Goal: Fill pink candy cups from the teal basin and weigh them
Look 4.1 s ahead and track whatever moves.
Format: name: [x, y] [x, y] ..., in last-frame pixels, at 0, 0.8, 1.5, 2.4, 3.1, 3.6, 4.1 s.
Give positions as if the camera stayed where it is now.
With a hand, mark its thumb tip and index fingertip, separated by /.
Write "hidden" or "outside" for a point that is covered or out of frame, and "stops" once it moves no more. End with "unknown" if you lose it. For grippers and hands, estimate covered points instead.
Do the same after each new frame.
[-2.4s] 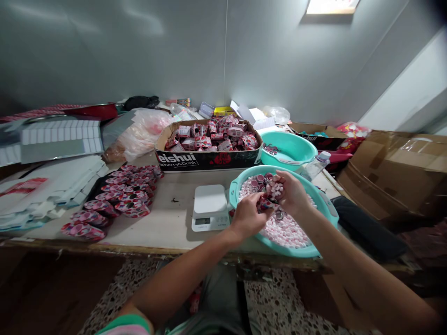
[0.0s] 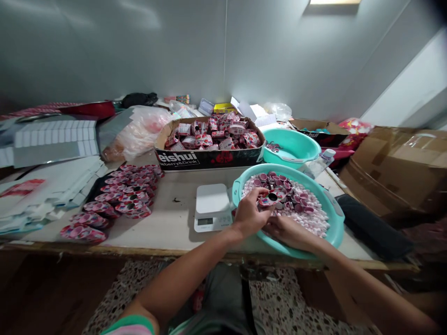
pink candy cup: [270, 201] [278, 212] [275, 210] [206, 188] [210, 191] stops
left hand: [274, 207]/[271, 192] [279, 220]/[282, 204] [279, 218]/[279, 202] [208, 193]/[203, 183] [176, 214]/[174, 207] [170, 224]/[167, 217] [170, 224]/[168, 218]
right hand: [263, 225]/[265, 232] [289, 179]/[292, 189] [285, 175]/[289, 189] [290, 213]/[292, 221] [278, 223]/[278, 226] [283, 221]/[281, 221] unknown

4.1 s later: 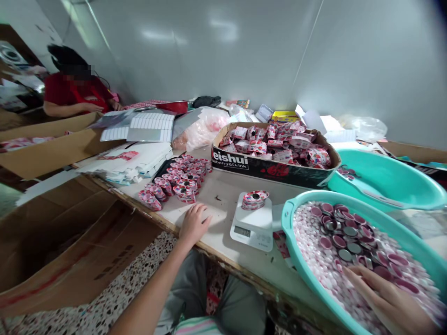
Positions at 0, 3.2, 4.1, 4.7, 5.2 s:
left hand: [210, 216]/[209, 209] [207, 227]/[208, 224] [206, 218]/[206, 214] stops

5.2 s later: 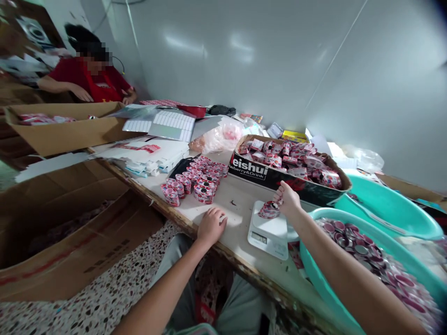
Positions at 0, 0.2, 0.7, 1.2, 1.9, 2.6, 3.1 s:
left hand: [226, 218]/[226, 217] [226, 218]/[226, 217] [225, 219]/[226, 217] [226, 219]/[226, 217] [226, 219]/[228, 219] [270, 212]/[273, 207] [275, 210]/[276, 207]
right hand: [280, 179]/[286, 191] [279, 178]/[285, 190] [284, 178]/[290, 190] [290, 179]/[297, 190] unknown

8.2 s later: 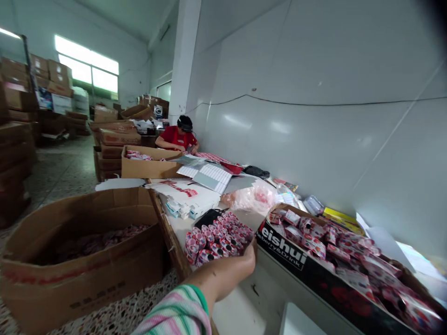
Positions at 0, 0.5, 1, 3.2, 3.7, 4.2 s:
pink candy cup: hidden hidden hidden [421, 325] outside outside

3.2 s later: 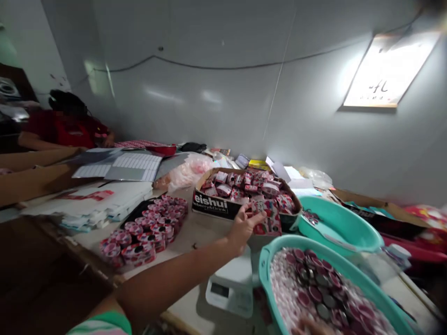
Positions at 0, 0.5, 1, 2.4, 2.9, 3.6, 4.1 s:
pink candy cup: [265, 217] [279, 254] [299, 280] [310, 284] [298, 267] [312, 278] [310, 278]
left hand: [266, 214]/[257, 208] [289, 264]/[277, 245] [310, 296]/[304, 268] [326, 302]/[313, 273] [309, 282]/[297, 257] [320, 298]/[309, 268] [320, 298]/[304, 266]

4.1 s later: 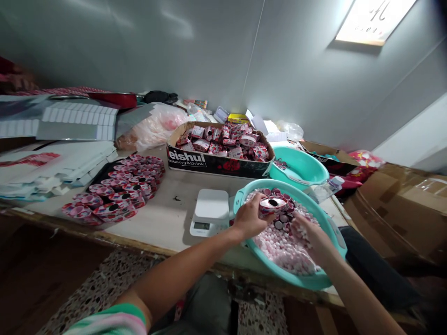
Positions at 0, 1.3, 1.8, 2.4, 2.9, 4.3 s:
pink candy cup: [271, 207] [270, 217] [271, 217] [274, 212] [269, 210] [211, 199]
left hand: [276, 218]/[268, 200] [275, 228]/[272, 210] [275, 226]/[272, 210] [275, 221]/[271, 206] [271, 217]/[269, 202] [194, 212]/[187, 198]
right hand: [292, 215]/[296, 227] [290, 186]/[286, 194] [289, 185]/[285, 193] [300, 184]/[296, 194] [291, 229]/[289, 230] [276, 229]/[275, 228]

